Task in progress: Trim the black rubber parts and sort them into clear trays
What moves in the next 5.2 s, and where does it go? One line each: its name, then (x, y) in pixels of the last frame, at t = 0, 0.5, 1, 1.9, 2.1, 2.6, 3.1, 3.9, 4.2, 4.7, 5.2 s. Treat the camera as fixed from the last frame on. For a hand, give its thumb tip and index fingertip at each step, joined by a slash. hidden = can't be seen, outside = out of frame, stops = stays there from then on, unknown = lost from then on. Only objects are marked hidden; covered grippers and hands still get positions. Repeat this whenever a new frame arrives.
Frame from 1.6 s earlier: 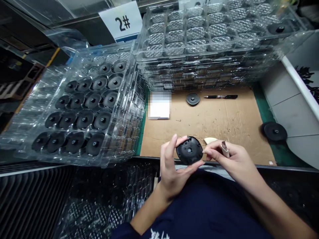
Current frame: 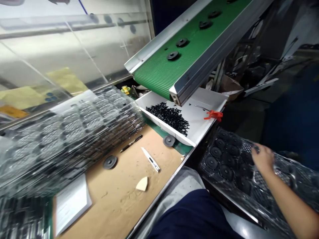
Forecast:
black oval rubber part: (110, 162) (110, 162) (108, 168) (95, 208) (96, 206) (96, 222) (93, 235) outside outside outside hidden
cream wedge sponge: (143, 184) (143, 184) (143, 184) (141, 191) (147, 189) (139, 182) outside (66, 237) outside hidden hidden
right hand: (251, 143)/(254, 141) (172, 150)/(161, 154) (106, 174)/(103, 162) (141, 201)/(135, 191) (146, 197)/(143, 189) (136, 186)/(136, 184) outside outside outside outside outside

